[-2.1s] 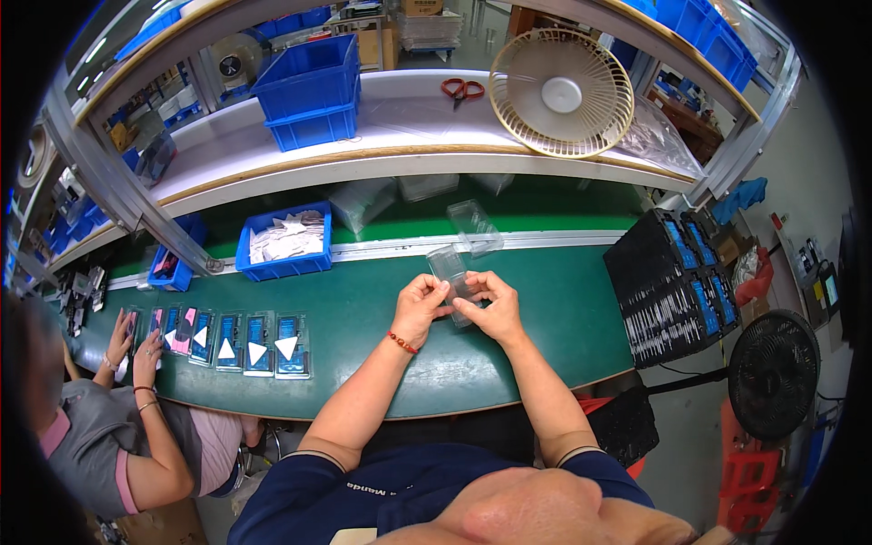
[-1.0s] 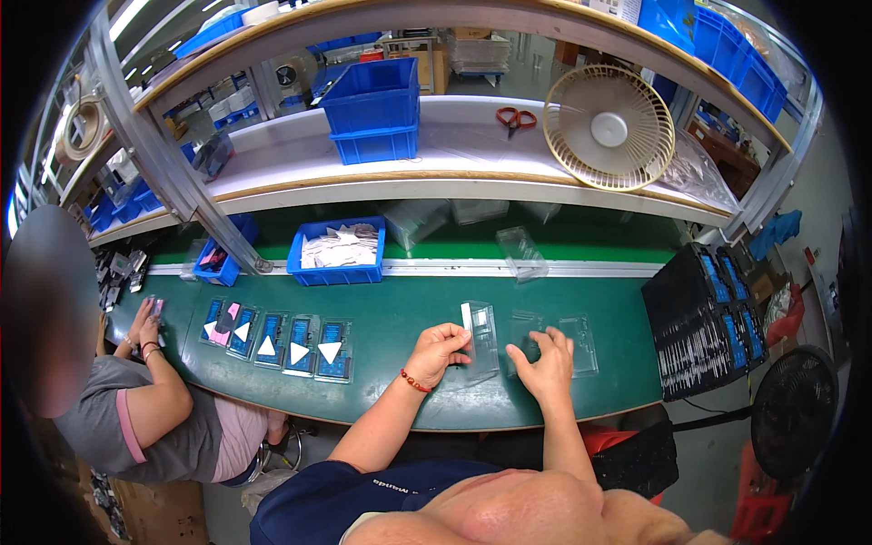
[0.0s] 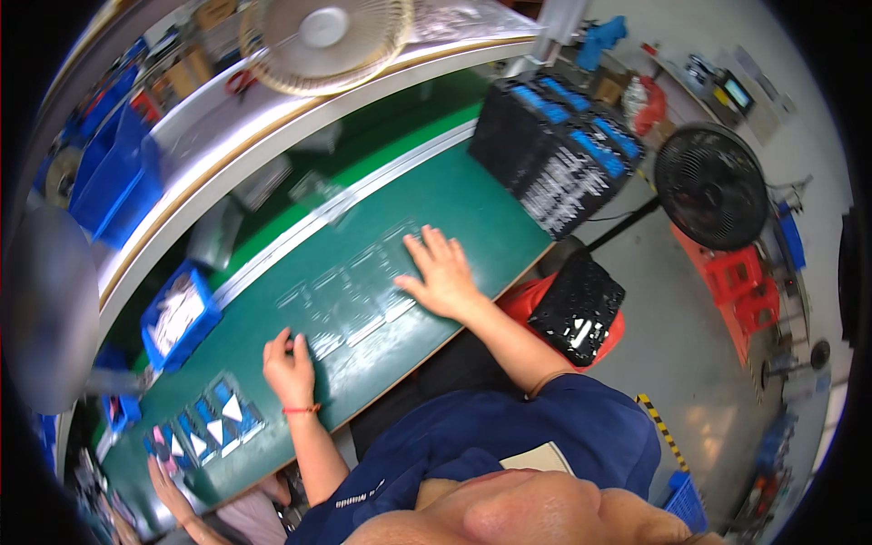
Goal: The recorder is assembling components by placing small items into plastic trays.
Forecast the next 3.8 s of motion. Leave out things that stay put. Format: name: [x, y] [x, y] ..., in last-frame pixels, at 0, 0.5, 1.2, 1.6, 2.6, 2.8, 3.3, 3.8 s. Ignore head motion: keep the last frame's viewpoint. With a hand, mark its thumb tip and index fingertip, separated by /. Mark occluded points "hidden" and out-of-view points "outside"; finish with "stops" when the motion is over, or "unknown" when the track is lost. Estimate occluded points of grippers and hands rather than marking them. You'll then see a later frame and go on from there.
left hand: [296, 337]/[285, 329] [288, 339]/[276, 332] [291, 338]/[289, 339] [292, 339]/[290, 340] [293, 340]/[293, 343] [297, 338]/[296, 340] [311, 329]/[307, 326] [395, 345]/[381, 317]
right hand: [403, 278]/[418, 234] [589, 109]/[598, 117] [556, 134]/[579, 126] [545, 122]/[581, 119] [508, 85]/[527, 82] [511, 91]/[536, 86] [508, 58]/[534, 60] [327, 315]/[327, 297]

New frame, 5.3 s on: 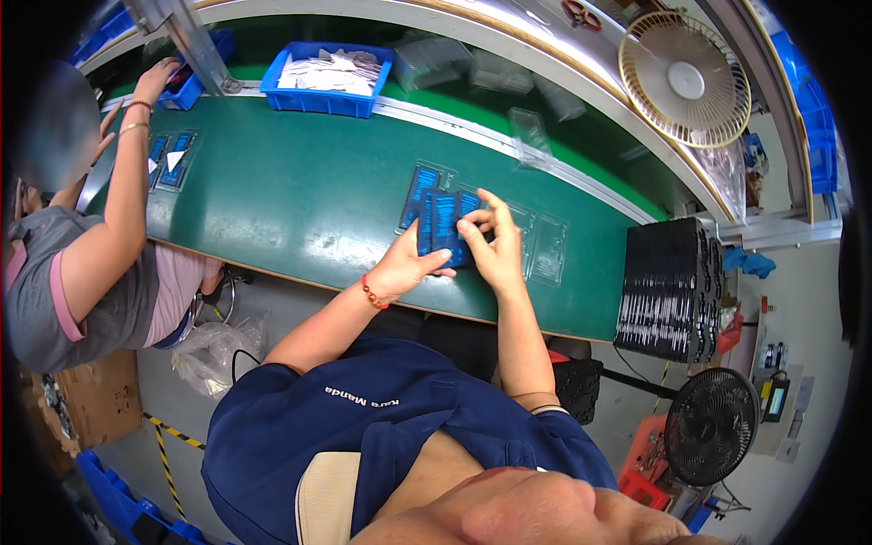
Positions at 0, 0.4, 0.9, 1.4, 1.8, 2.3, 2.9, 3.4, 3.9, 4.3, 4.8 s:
blue and black battery: [465, 225] [375, 209] stops
blue and black battery: [444, 228] [507, 237] [425, 214] stops
blue and black battery: [431, 228] [440, 224] [555, 247] [508, 235] [473, 220] stops
white triangular pick: hidden hidden hidden hidden hidden hidden [354, 175] [318, 202] stops
white triangular pick: hidden hidden hidden hidden hidden hidden [382, 178] [371, 217] stops
white triangular pick: hidden hidden hidden hidden hidden hidden hidden hidden hidden [347, 74] [421, 212]
white triangular pick: hidden hidden hidden hidden hidden hidden hidden hidden hidden [350, 75] [416, 150]
left hand: [451, 251]/[452, 218] [457, 247]/[449, 212] [489, 259]/[482, 209] [454, 244]/[446, 199] [373, 147]/[360, 116] [347, 67]/[331, 57] [364, 171]/[370, 171] [332, 101]/[325, 87] [341, 76]/[327, 75] [340, 79]/[342, 66] [410, 155]/[410, 146]
right hand: [461, 222]/[480, 194] [509, 226]/[527, 209] [550, 235]/[555, 233] [512, 226]/[525, 218] [480, 211]/[492, 205] [477, 214]/[488, 208] [383, 182]/[388, 163] [382, 203]/[389, 195] [381, 204]/[385, 202] [386, 197]/[392, 190] [426, 221]/[429, 211]

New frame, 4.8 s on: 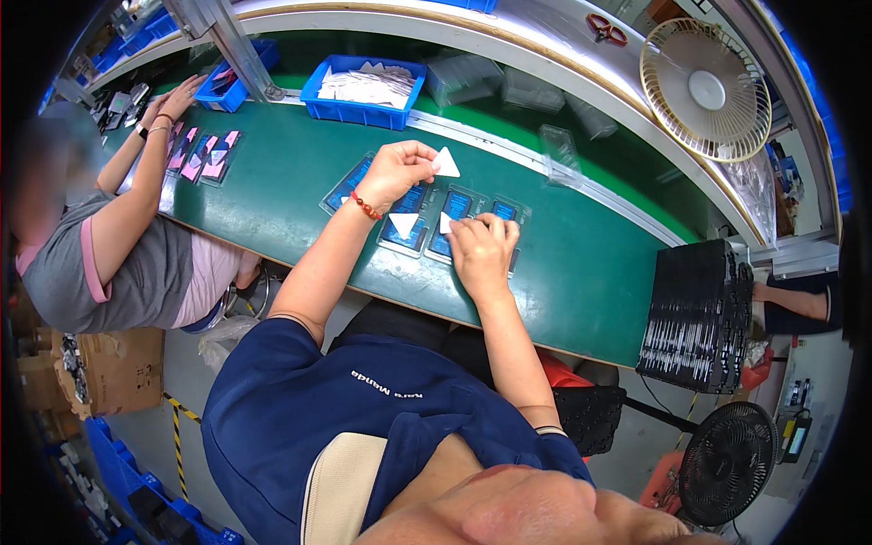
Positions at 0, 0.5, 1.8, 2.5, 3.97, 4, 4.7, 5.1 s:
clear plastic tray: [508, 225] [508, 225] [337, 174] [337, 182] stops
clear plastic tray: [451, 225] [452, 216] [301, 174] stops
blue and black battery: [451, 222] [449, 212] [300, 172] stops
blue and black battery: [503, 221] [503, 221] [336, 172] [337, 180] stops
white triangular pick: [447, 223] hidden [294, 180] stops
white triangular pick: [446, 163] [338, 187] stops
black plastic battery tray: [740, 313] [740, 313] [740, 313] [773, 328] [613, 414] stops
clear plastic tray: [560, 154] [560, 154] [560, 154] [560, 154] [560, 154] [560, 154] [554, 152] [484, 179]
clear plastic tray: hidden hidden hidden hidden hidden hidden [554, 151] [484, 179]
clear plastic tray: hidden hidden hidden hidden hidden hidden [553, 150] [485, 178]
clear plastic tray: hidden hidden hidden hidden hidden hidden [554, 152] [484, 180]
left hand: [440, 168]/[441, 160] [492, 233]/[493, 217] [388, 201]/[387, 170] [483, 306]/[506, 286] [497, 301]/[511, 278] [500, 303]/[513, 280] [510, 264]/[518, 246] [478, 184]/[471, 189]
right hand: [454, 233]/[456, 223] [528, 244]/[540, 235] [513, 230]/[546, 196] [740, 363]/[754, 351] [591, 325]/[597, 333] [587, 304]/[597, 308] [541, 171]/[569, 157] [477, 219]/[495, 193]

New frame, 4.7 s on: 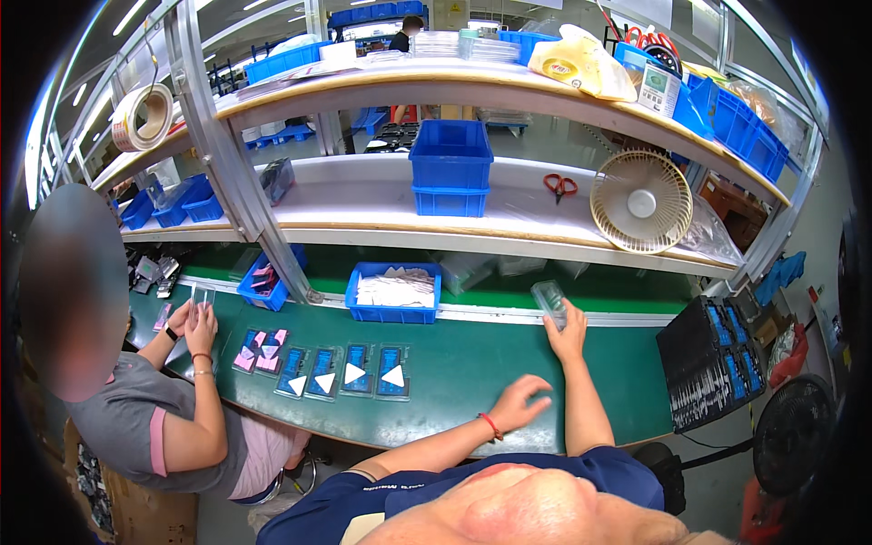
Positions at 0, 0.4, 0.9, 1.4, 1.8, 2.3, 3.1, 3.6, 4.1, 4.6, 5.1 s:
clear plastic tray: [550, 302] [508, 345] [521, 357] [613, 371] [613, 371] [613, 371] [587, 374] stops
clear plastic tray: [550, 302] [506, 346] [517, 359] [517, 376] [538, 362] [555, 370] stops
clear plastic tray: [550, 302] [507, 345] [519, 358] [518, 375] [511, 371] [516, 374] stops
clear plastic tray: [550, 302] [506, 346] [516, 359] [516, 377] [508, 373] [486, 372] stops
left hand: [543, 402]/[545, 386] [501, 349]/[496, 355] [503, 361]/[503, 366] [502, 372]/[504, 378] [495, 371]/[497, 375] [472, 371]/[473, 376] [458, 373]/[453, 364] [450, 368]/[444, 361] stops
right hand: [545, 321]/[563, 301] [509, 377]/[516, 352] [513, 379]/[529, 367] [549, 385]/[572, 364] [525, 379]/[545, 360] [503, 381]/[515, 361] [581, 373]/[599, 363] [739, 336]/[743, 339] [737, 341]/[750, 352] [712, 358]/[729, 358] [723, 320]/[739, 327]

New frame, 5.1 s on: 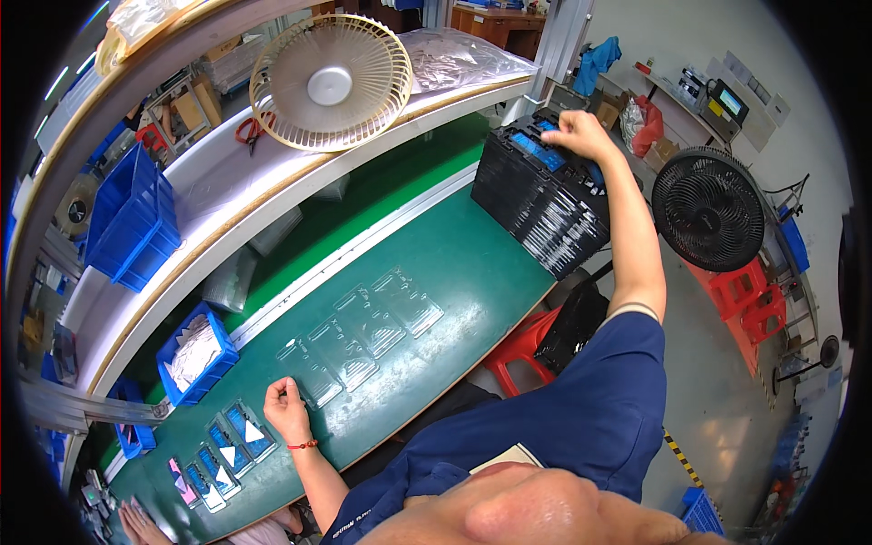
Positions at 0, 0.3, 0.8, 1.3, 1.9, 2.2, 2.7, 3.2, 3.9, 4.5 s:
blue and black battery: hidden hidden hidden hidden [313, 409] [297, 417] [279, 394] [266, 402] stops
blue and black battery: hidden hidden hidden hidden [360, 367] [323, 392] [304, 409] [312, 400] [347, 355] [313, 395]
blue and black battery: hidden hidden hidden hidden [344, 382] [303, 409] [282, 427] [289, 422] [317, 389] [362, 331]
blue and black battery: hidden hidden hidden hidden [354, 372] [308, 405] [283, 429] [288, 426] [309, 398] [314, 381]
left hand: [287, 379]/[288, 381] [287, 383]/[289, 385] [289, 386]/[290, 389] [289, 382]/[289, 382] [388, 385]/[377, 357] [346, 404]/[335, 382] [303, 423]/[302, 402] [319, 416]/[311, 398] [335, 396]/[326, 375] [344, 386]/[317, 366]
right hand: [543, 140]/[569, 137] [525, 126]/[546, 122] [503, 142]/[518, 129] [517, 122]/[536, 111] [323, 373]/[330, 355] [327, 381]/[312, 364] [298, 362]/[290, 344] [307, 379]/[294, 352] [333, 358]/[328, 329] [362, 320]/[363, 293]

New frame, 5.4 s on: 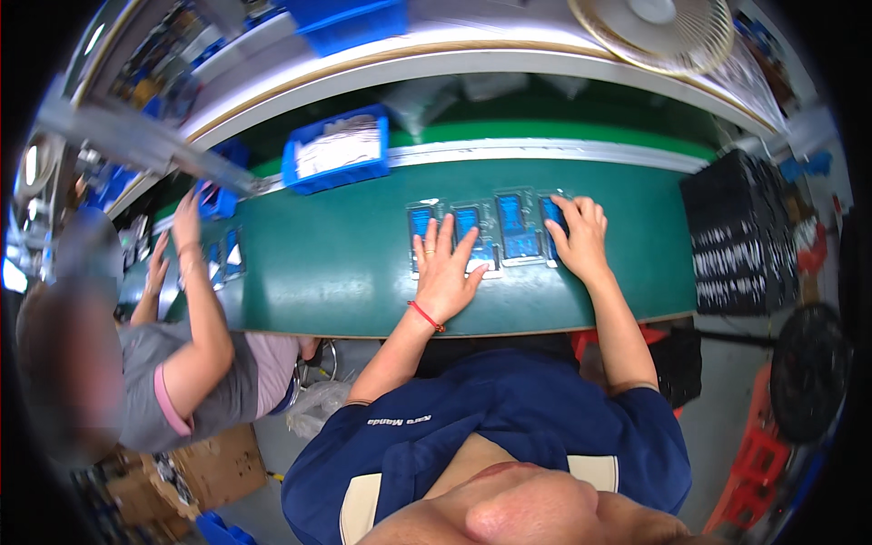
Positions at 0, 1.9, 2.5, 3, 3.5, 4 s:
blue and black battery: [553, 226] [528, 237] stops
bunch of white triangular picks: hidden [319, 150] [303, 129] [394, 218] [359, 257] [404, 249]
left hand: [483, 268]/[473, 230] [317, 149]/[315, 143] [297, 131]/[297, 126] [385, 217]/[385, 208] [355, 253]/[350, 245] [412, 246]/[400, 236]
right hand: [550, 224]/[556, 199] [527, 234]/[531, 212] [525, 233]/[529, 212] [415, 210]/[415, 196] [386, 252]/[388, 245] [441, 248]/[439, 237]

